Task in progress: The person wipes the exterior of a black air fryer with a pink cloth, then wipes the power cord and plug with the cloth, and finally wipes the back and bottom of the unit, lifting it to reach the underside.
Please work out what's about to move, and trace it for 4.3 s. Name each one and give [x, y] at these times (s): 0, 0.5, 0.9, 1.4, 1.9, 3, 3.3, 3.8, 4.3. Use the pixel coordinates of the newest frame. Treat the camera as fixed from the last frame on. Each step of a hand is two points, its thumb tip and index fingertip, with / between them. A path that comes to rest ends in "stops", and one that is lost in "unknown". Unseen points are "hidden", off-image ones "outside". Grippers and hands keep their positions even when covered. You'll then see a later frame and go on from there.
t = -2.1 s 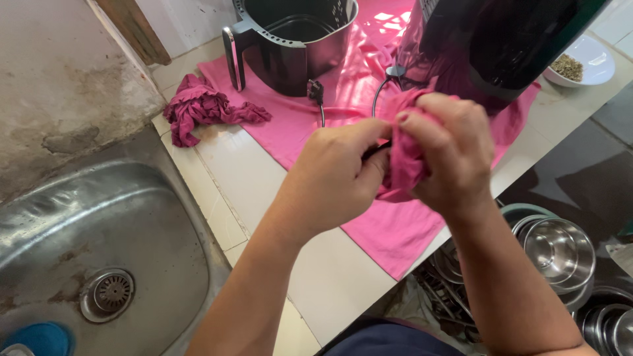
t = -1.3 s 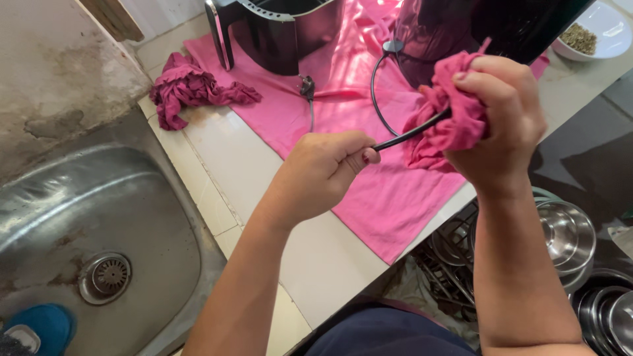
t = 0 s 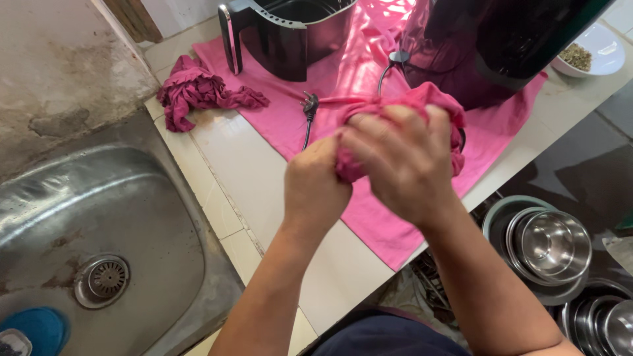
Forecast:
pink wiping cloth: [396, 111] [365, 144] [374, 134] [400, 112] [384, 111] [404, 107] [387, 125] [401, 112] [380, 123]
black power cord with plug: [338, 158] [337, 167] [346, 159] [364, 123] [359, 125] [368, 120] [361, 125] [371, 126] [358, 142]
left hand: [348, 156]/[350, 140] [350, 154]/[347, 146] [354, 149]/[351, 141] [355, 133]/[355, 127] [352, 131]/[355, 124] [354, 131]/[355, 125] [353, 132]/[354, 125] [358, 136]/[359, 130] [359, 139]/[360, 132]
right hand: [372, 139]/[358, 127] [379, 151]/[364, 134] [367, 141]/[366, 129] [392, 111]/[390, 89] [383, 110]/[382, 94] [392, 111]/[392, 89] [389, 116]/[382, 98] [385, 111]/[388, 89] [376, 126]/[380, 106]

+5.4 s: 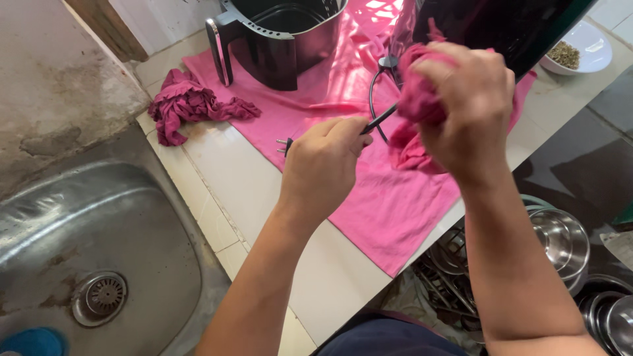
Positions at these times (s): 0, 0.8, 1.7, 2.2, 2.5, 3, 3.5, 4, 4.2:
pink wiping cloth: [418, 99] [361, 146] [396, 116] [385, 118] [411, 106] [383, 120] [391, 112] [398, 102] [368, 115]
black power cord with plug: [378, 120] [434, 95] [364, 127] [461, 77] [375, 122] [455, 81] [361, 124] [364, 126] [442, 81]
left hand: [365, 138]/[365, 126] [355, 146]/[360, 121] [348, 142]/[358, 128] [356, 138]/[360, 127] [356, 141]/[362, 130] [353, 141]/[361, 125] [353, 136]/[353, 124] [349, 140]/[351, 132] [339, 140]/[348, 127]
right hand: [410, 91]/[411, 66] [359, 155]/[356, 130] [390, 102]/[395, 83] [374, 121]/[377, 107] [395, 108]/[396, 85] [387, 133]/[380, 117] [393, 103]/[390, 91] [390, 101]/[388, 87] [375, 127]/[367, 114]

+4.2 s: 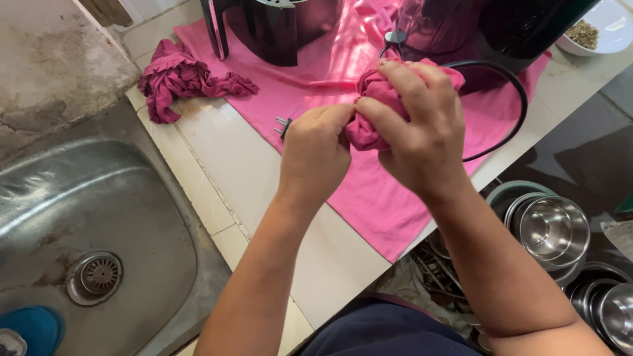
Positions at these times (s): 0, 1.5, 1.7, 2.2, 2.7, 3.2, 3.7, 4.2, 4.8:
pink wiping cloth: [381, 99] [376, 86] [400, 87] [405, 96] [473, 62] [409, 84] [411, 96] [406, 95] [391, 110]
black power cord with plug: [465, 64] [459, 54] [366, 109] [385, 96] [419, 103] [376, 110] [374, 117] [372, 130] [357, 134]
left hand: [348, 125]/[358, 111] [347, 114]/[357, 100] [359, 125]/[356, 111] [368, 114]/[374, 102] [406, 141]/[395, 121] [379, 120]/[381, 106] [364, 133]/[361, 126] [364, 139]/[360, 133] [361, 142]/[353, 138]
right hand: [387, 113]/[380, 98] [375, 101]/[369, 88] [401, 87]/[402, 74] [379, 68]/[400, 59] [480, 53]/[489, 37] [395, 93]/[405, 77] [409, 93]/[404, 76] [404, 91]/[405, 77] [388, 99]/[389, 91]

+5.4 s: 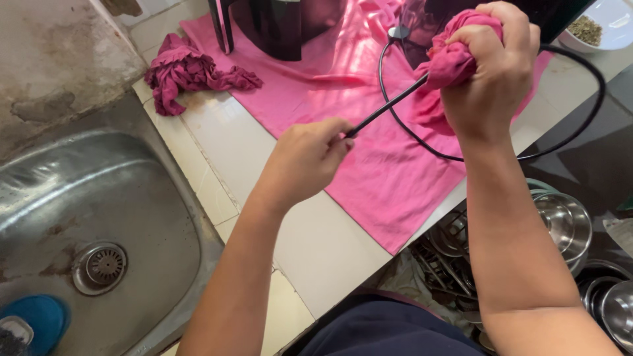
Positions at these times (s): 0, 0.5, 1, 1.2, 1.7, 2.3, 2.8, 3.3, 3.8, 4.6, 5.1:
pink wiping cloth: [450, 64] [430, 64] [378, 91] [420, 75] [401, 76] [352, 100] [367, 76] [346, 55] [327, 57] [342, 64] [439, 72]
black power cord with plug: [386, 107] [368, 98] [346, 117] [360, 100] [353, 106] [321, 115] [330, 100] [309, 88] [302, 100] [352, 101] [287, 67]
left hand: [350, 142]/[350, 133] [336, 133]/[344, 103] [346, 128]/[337, 114] [334, 127]/[328, 112] [342, 128]/[333, 107] [334, 113]/[329, 95] [336, 128]/[325, 101] [307, 103]/[302, 83] [306, 100]/[299, 80] [360, 117]/[349, 62] [318, 54]/[285, 40]
right hand: [453, 59]/[457, 50] [421, 55]/[426, 42] [378, 89]/[382, 84] [410, 60]/[408, 51] [393, 75]/[393, 65] [361, 86]/[363, 75] [351, 64]/[362, 50] [334, 42]/[341, 17] [335, 54]/[335, 41] [337, 84]/[346, 40] [446, 50]/[494, 1]

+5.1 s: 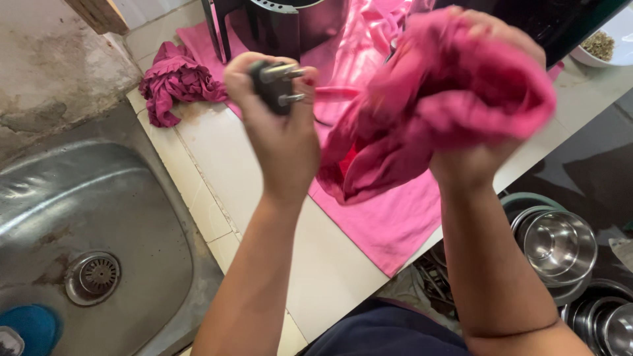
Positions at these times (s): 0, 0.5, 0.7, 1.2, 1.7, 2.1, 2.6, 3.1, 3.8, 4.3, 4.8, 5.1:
pink wiping cloth: [435, 104] [389, 79] [364, 111] [359, 97] [388, 89] [346, 118] [380, 87] [376, 88] [389, 86] [348, 98] [364, 94] [363, 105]
black power cord with plug: [275, 87] [381, 228] [364, 221] [359, 215] [348, 219] [372, 222] [361, 220] [352, 227] [356, 200] [343, 216] [333, 212] [332, 212]
left hand: [308, 73]/[273, 59] [339, 85]/[330, 44] [332, 85]/[318, 48] [337, 89]/[328, 70] [323, 88]/[320, 63] [318, 91]/[318, 67] [329, 94]/[324, 66] [331, 89]/[333, 60] [309, 70]/[325, 56] [308, 74]/[324, 70] [296, 66]/[313, 69] [288, 74]/[304, 74]
right hand: [443, 83]/[498, 30] [382, 48]/[414, 13] [343, 107]/[369, 72] [338, 101]/[358, 65] [354, 78]/[372, 51] [333, 114]/[360, 82] [375, 80]/[386, 46] [356, 80]/[369, 55] [374, 70]/[381, 37] [340, 117]/[359, 80] [327, 95]/[349, 65] [356, 102]/[350, 72]

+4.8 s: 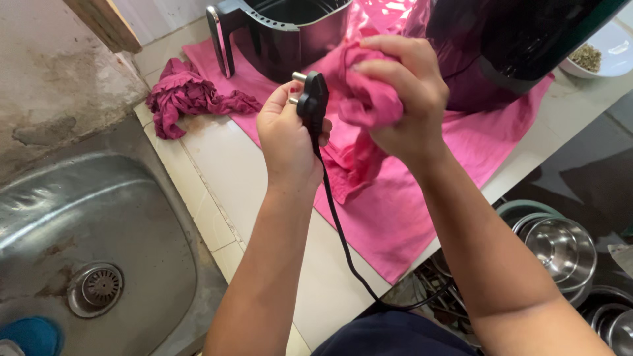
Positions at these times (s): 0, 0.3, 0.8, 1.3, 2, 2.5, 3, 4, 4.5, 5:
pink wiping cloth: [361, 104] [361, 114] [358, 115] [333, 106] [331, 109] [357, 86] [353, 90] [360, 235] [410, 216] [428, 163]
black power cord with plug: [335, 218] [334, 217] [347, 220] [350, 219] [347, 224] [343, 222] [341, 219] [275, 238] [352, 218] [355, 165]
left hand: [296, 80]/[312, 82] [289, 87]/[304, 87] [290, 79]/[300, 75] [300, 90]/[305, 80] [303, 95]/[315, 86] [311, 92]/[320, 87] [317, 94]/[327, 90] [144, 86]/[184, 85] [316, 107]/[331, 111] [381, 77]/[365, 75]
right hand: [327, 105]/[346, 77] [354, 111]/[348, 84] [355, 104]/[370, 91] [310, 121]/[333, 58] [322, 132]/[325, 107] [327, 107]/[349, 71] [338, 105]/[350, 75] [371, 272]/[376, 229] [420, 211]/[428, 185] [441, 142]/[442, 127]

